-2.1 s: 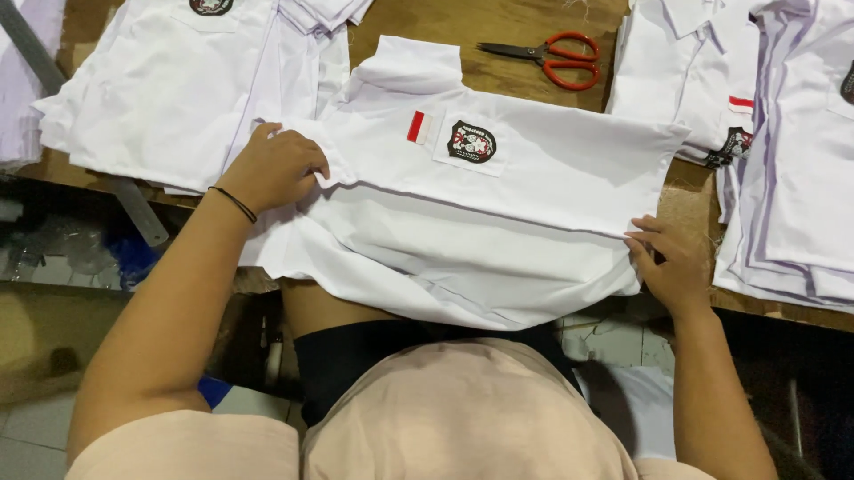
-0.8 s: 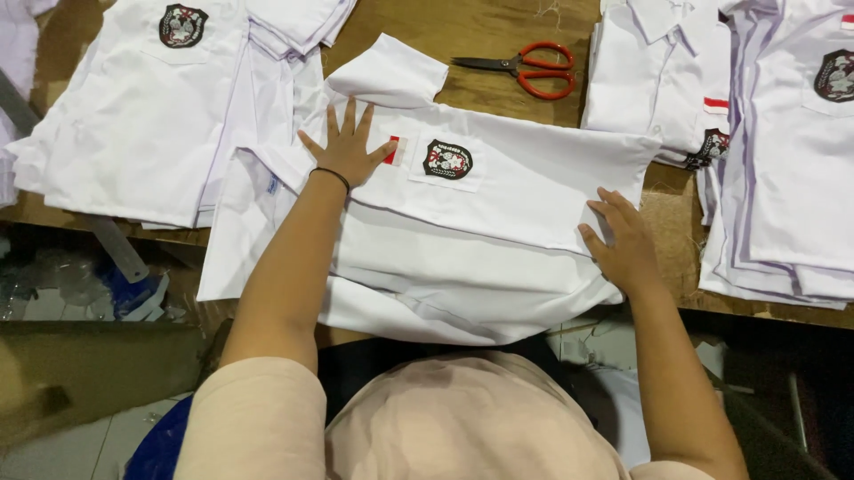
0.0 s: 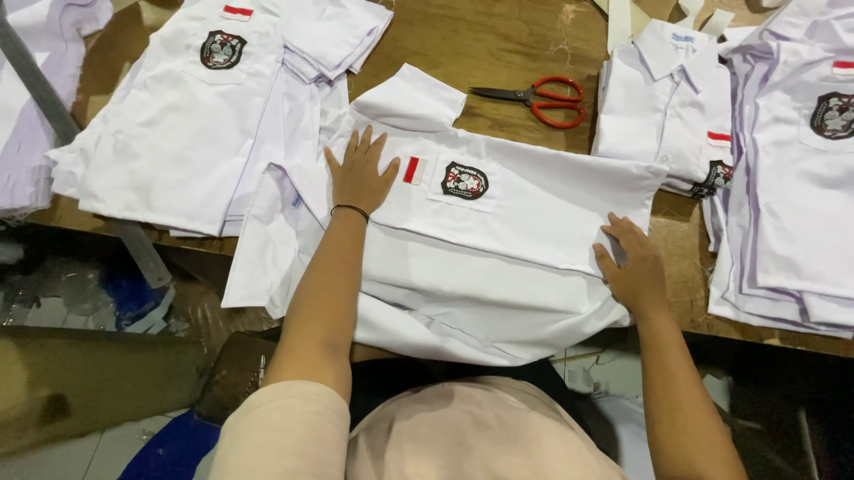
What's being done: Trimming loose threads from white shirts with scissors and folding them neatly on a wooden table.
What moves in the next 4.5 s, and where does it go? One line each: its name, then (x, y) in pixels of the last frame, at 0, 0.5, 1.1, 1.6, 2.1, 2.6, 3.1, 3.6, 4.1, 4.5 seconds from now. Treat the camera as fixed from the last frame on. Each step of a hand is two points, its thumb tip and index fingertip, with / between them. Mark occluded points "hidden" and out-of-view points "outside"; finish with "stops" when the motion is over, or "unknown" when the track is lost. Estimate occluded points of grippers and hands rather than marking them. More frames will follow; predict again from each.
white shirt with crest and flag patch: (456, 233) (457, 233) (451, 232) (435, 230) (455, 219) (508, 181) (505, 164) (490, 182) (486, 185) (493, 179)
right hand: (594, 246)/(601, 231) (595, 242)/(600, 228) (610, 239)/(610, 232) (574, 252)/(571, 242) (638, 191)/(643, 183) (718, 116)/(727, 119) (658, 157)/(661, 140) (511, 202)/(521, 196) (545, 203)/(552, 206) (701, 233)/(700, 240)

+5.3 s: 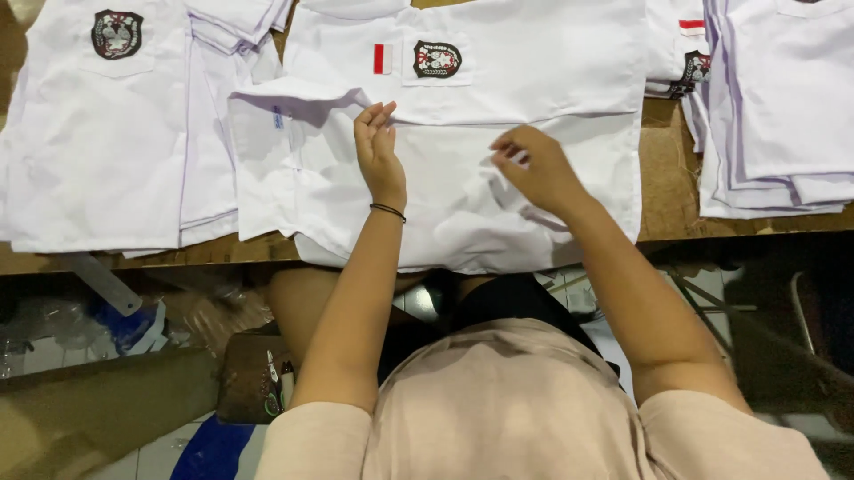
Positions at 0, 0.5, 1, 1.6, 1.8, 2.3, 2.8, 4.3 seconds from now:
left hand: (383, 132)/(382, 109) (374, 127)/(376, 110) (373, 123)/(378, 109) (391, 138)/(394, 120) (329, 169)/(338, 159) (287, 251)/(271, 217) (323, 226)/(318, 222) (299, 160)/(287, 162)
right hand: (496, 158)/(497, 145) (422, 154)/(422, 155) (551, 129)/(555, 131) (715, 144)/(710, 145) (685, 149)/(669, 163) (489, 216)/(488, 208) (394, 279)/(389, 230) (656, 186)/(652, 175)

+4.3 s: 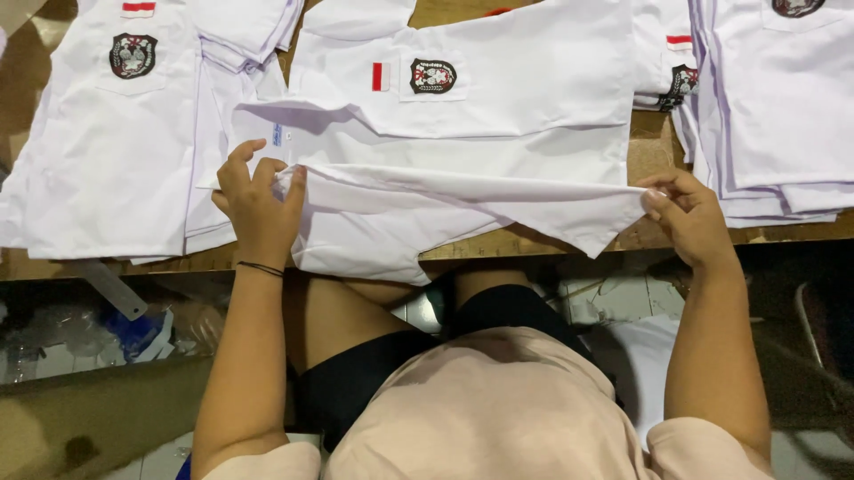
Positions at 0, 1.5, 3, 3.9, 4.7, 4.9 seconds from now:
left hand: (298, 173)/(286, 175) (321, 243)/(321, 244) (266, 151)/(257, 160) (413, 206)/(404, 168) (473, 179)/(469, 164) (471, 178)/(469, 169)
right hand: (646, 196)/(642, 186) (644, 178)/(657, 210) (637, 180)/(640, 192) (630, 147)/(633, 156) (481, 163)/(487, 155) (479, 156)/(485, 156)

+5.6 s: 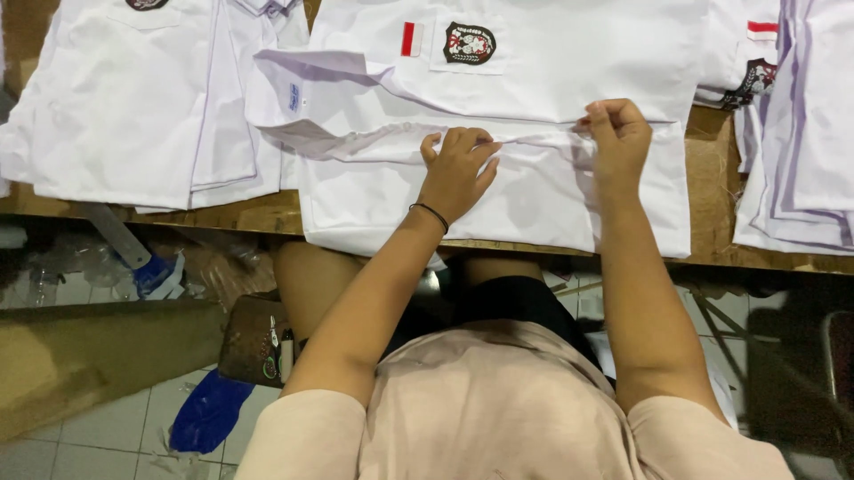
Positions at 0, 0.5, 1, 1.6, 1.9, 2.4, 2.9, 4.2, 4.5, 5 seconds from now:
left hand: (494, 161)/(497, 151) (493, 164)/(504, 148) (485, 144)/(498, 133) (418, 120)/(413, 115) (416, 114)/(431, 97) (459, 223)/(455, 149) (472, 232)/(458, 160) (473, 224)/(463, 160) (478, 225)/(461, 163) (482, 225)/(464, 162)
right hand: (592, 103)/(588, 112) (777, 179)/(801, 165) (667, 145)/(688, 137) (688, 128)/(697, 132) (689, 126)/(704, 119) (470, 210)/(466, 189) (502, 197)/(506, 195) (472, 208)/(484, 167) (622, 205)/(649, 172) (624, 228)/(628, 193)

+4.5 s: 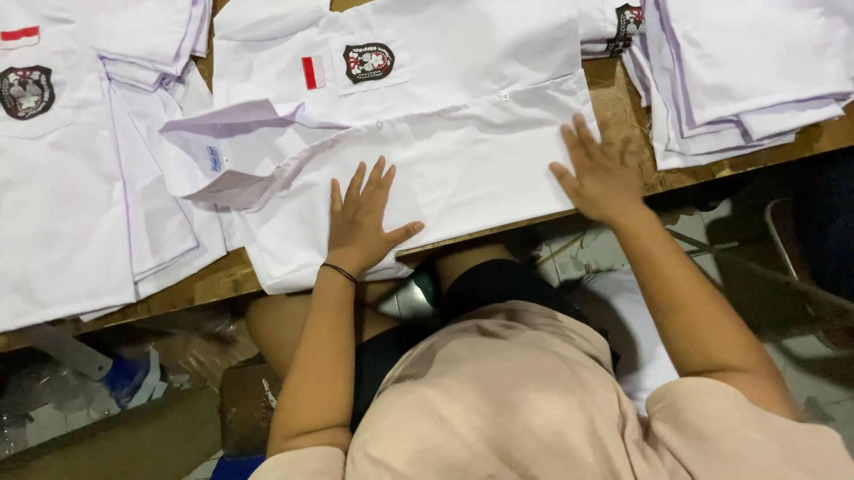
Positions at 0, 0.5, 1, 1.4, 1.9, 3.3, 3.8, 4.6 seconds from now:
right hand: (549, 165)/(564, 129) (558, 185)/(551, 152) (614, 188)/(621, 187) (613, 185)/(613, 189) (614, 192)/(615, 197) (492, 152)/(498, 129) (507, 99)/(506, 83) (509, 80)/(515, 102)

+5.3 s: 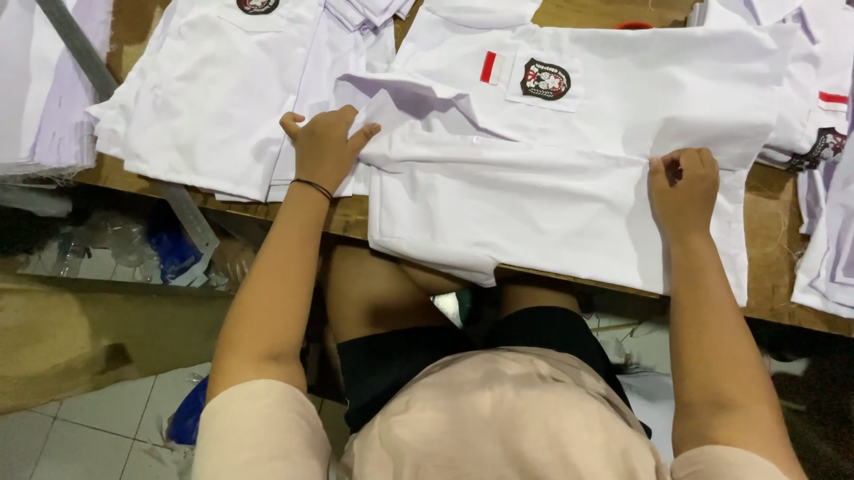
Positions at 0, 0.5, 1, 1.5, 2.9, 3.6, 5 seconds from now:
left hand: (373, 123)/(347, 137) (377, 119)/(352, 99) (395, 228)/(369, 232) (382, 234)/(371, 244) (430, 247)/(429, 216) (458, 167)/(445, 126) (462, 87)/(457, 78)
right hand: (657, 163)/(664, 169) (660, 163)/(667, 170) (557, 142)/(562, 134) (398, 115)/(403, 115) (511, 169)/(524, 139) (443, 131)/(443, 86) (529, 104)/(543, 76)

